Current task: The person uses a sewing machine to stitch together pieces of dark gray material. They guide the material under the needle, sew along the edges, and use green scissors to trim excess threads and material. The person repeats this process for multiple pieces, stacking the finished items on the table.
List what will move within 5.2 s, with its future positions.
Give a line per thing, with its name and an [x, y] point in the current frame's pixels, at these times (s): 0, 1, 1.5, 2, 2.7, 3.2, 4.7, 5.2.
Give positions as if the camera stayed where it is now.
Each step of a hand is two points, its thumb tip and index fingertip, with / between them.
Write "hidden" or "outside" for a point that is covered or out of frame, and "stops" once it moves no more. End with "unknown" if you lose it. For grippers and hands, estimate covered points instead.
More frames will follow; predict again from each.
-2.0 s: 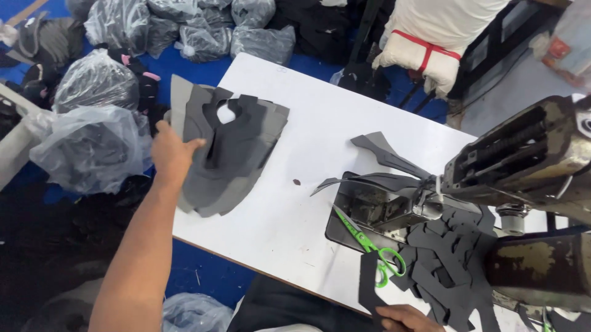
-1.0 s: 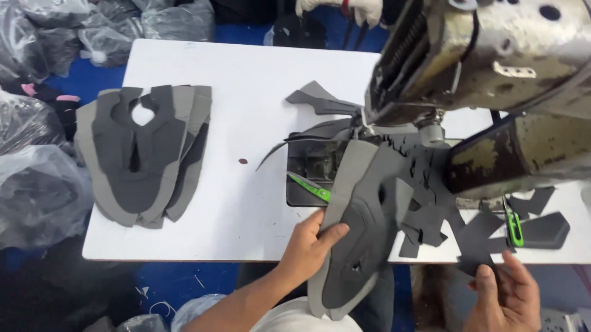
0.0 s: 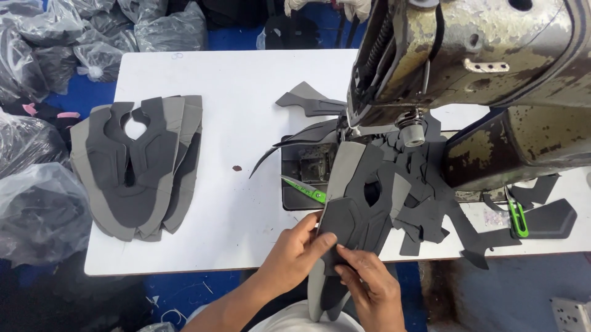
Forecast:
gray and black shoe upper: [360, 217] [340, 230] [339, 231] [340, 233] [351, 222] [354, 220] stops
small dark gray panel: [342, 231] [328, 231] [327, 231] [324, 234] [319, 223] [315, 217] stops
left hand: [331, 236]/[332, 224] [319, 241]/[314, 219] [324, 251]/[313, 229] [328, 265]/[327, 251] [334, 256]/[330, 248] [332, 249]/[325, 240] stops
right hand: [340, 271]/[339, 248] [361, 262]/[357, 241] [348, 269]/[350, 245] [346, 272]/[350, 246] [388, 275]/[402, 246] stops

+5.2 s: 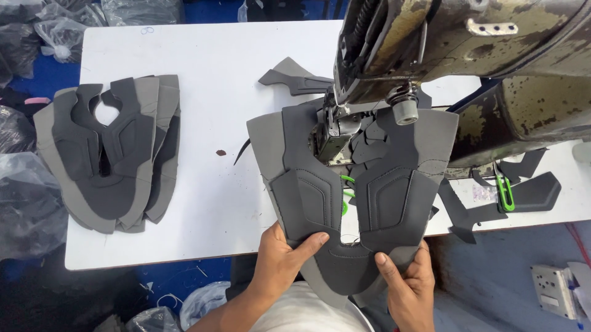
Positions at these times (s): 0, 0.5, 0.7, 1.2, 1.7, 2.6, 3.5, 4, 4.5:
gray and black shoe upper: [349, 205] [347, 205] [346, 205] [344, 205] [333, 208] [378, 218] [372, 221] [369, 224] [360, 227]
small dark gray panel: [307, 205] [305, 204] [305, 205] [307, 205] [312, 214] [364, 229] [362, 235] [360, 239] [353, 240]
left hand: [323, 236]/[319, 228] [323, 237]/[319, 226] [323, 238]/[320, 227] [324, 237]/[320, 228] [326, 246]/[325, 233] [364, 264]/[358, 234] [356, 247]/[353, 226] [348, 234]/[346, 227] [334, 219]/[333, 223]
right hand: [383, 255]/[396, 229] [382, 254]/[394, 229] [381, 255]/[394, 230] [383, 252]/[396, 227] [355, 248]/[355, 223] [379, 270]/[393, 245] [377, 275]/[390, 247] [376, 276]/[391, 251] [368, 278]/[392, 237]

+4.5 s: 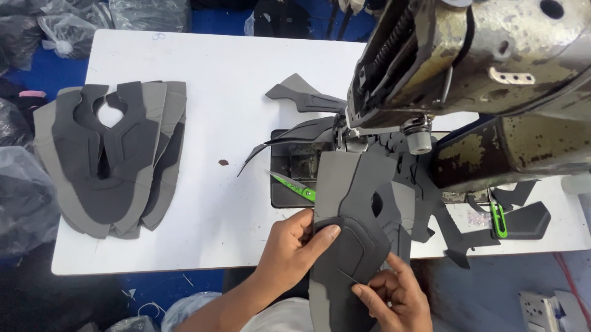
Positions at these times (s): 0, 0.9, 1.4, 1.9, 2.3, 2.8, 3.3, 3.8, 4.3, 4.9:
gray and black shoe upper: [358, 238] [352, 220] [354, 208] [355, 194] [353, 188] [354, 183] [352, 172] [352, 174] [351, 177] [349, 170]
small dark gray panel: [351, 251] [349, 237] [353, 217] [355, 190] [353, 177] [353, 174] [348, 158] [348, 159] [349, 160] [347, 151]
left hand: [335, 229]/[334, 232] [335, 208]/[332, 215] [338, 187]/[333, 197] [338, 159]/[334, 171] [341, 156]/[325, 145] [346, 160]/[318, 135] [341, 164]/[315, 135] [339, 168]/[315, 137] [334, 173]/[310, 140] [333, 159]/[312, 123]
right hand: [362, 289]/[387, 250] [362, 282]/[385, 244] [369, 259]/[388, 222] [371, 229]/[389, 193] [368, 213]/[385, 178] [369, 205]/[386, 171] [367, 180]/[379, 153] [366, 176]/[378, 149] [369, 176]/[378, 153] [365, 171]/[379, 181]

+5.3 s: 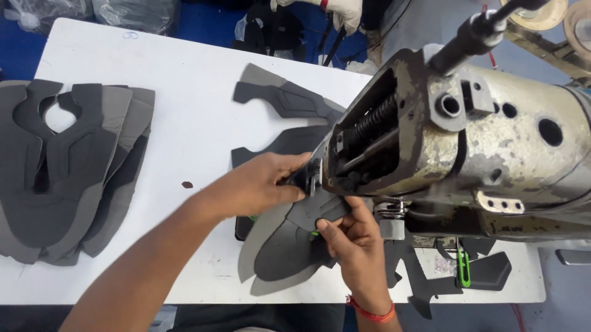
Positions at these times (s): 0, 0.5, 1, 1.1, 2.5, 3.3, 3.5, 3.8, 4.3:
gray and black shoe upper: [295, 226] [286, 224] [283, 224] [284, 227] [334, 206] [304, 186] [304, 178] [299, 175] [301, 172]
small dark gray panel: [319, 205] [312, 202] [312, 204] [313, 199] [314, 152] [272, 149] [271, 149] [270, 147] [270, 144]
left hand: [305, 195]/[319, 160] [304, 216]/[313, 165] [302, 213]/[320, 168] [304, 209]/[323, 166] [309, 174]/[311, 141] [297, 193]/[284, 153] [301, 192]/[281, 153] [300, 189]/[279, 153] [280, 186]/[274, 167]
right hand: [322, 223]/[336, 187] [321, 221]/[333, 186] [327, 216]/[330, 185] [328, 211]/[328, 189] [335, 243]/[330, 231] [347, 236]/[355, 256] [351, 218]/[352, 223] [355, 210]/[368, 200] [347, 236]/[359, 216]

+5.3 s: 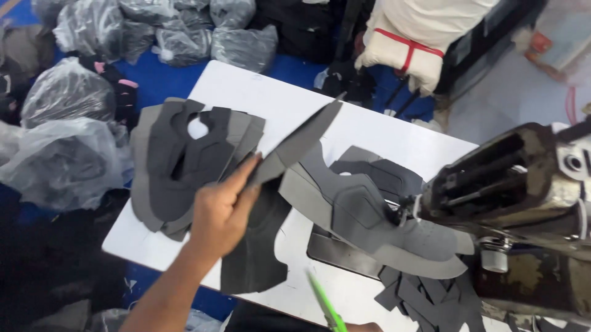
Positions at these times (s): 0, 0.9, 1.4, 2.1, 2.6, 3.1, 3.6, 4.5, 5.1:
gray and black shoe upper: [374, 210] [374, 210] [374, 210] [374, 210] [373, 199] [370, 193] [366, 199] [350, 170] [350, 185]
small dark gray panel: [358, 212] [358, 212] [358, 212] [358, 212] [351, 195] [349, 184] [346, 192] [349, 168] [350, 193]
gray and black shoe upper: [277, 184] [275, 194] [276, 197] [356, 73] hidden hidden hidden hidden hidden
green scissors: [331, 312] [316, 295] [297, 274] [346, 271] stops
left hand: [255, 183]/[256, 151] [258, 216]/[254, 182] [262, 218]/[256, 185] [336, 265]/[321, 270] [372, 217]/[369, 214] [367, 215]/[366, 211] [368, 221]/[365, 208] [373, 188]/[373, 186] [337, 248]/[337, 240]
right hand: [332, 323]/[325, 322] [380, 315]/outside [326, 320]/[303, 327] [358, 304]/[368, 283] [415, 262]/[416, 238] [400, 262]/[396, 241] [410, 259]/[400, 239] [424, 241]/[418, 222] outside/[402, 324]

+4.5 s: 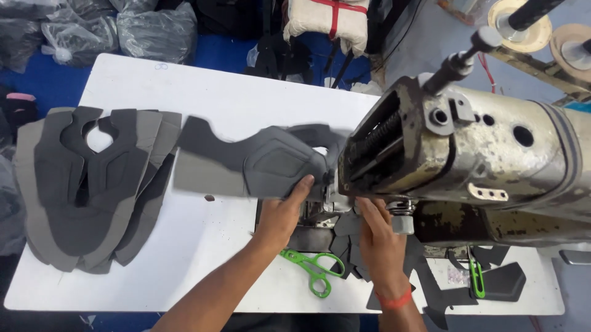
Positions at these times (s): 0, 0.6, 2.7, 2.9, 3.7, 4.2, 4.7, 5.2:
gray and black shoe upper: [282, 168] [287, 181] stops
small dark gray panel: [280, 166] [290, 189] stops
gray and black shoe upper: [85, 186] [85, 186] [100, 190] [78, 208] [347, 275] [320, 297] [327, 292] [318, 293]
small dark gray panel: hidden hidden [354, 253] [325, 265] [325, 272] [324, 280] [314, 286] [294, 297]
left hand: [309, 182]/[311, 178] [291, 246]/[292, 237] [87, 204]/[29, 202] [62, 194]/[43, 201] [292, 300]/[298, 275] [296, 294]/[303, 284] [295, 297]/[303, 288] [280, 318]/[285, 294]
right hand: [370, 221]/[360, 205] [364, 313]/[368, 302] [432, 248]/[433, 243] [409, 246]/[409, 242] [414, 295]/[408, 287] [332, 321]/[338, 300] [311, 325]/[312, 304] [338, 315]/[338, 289]

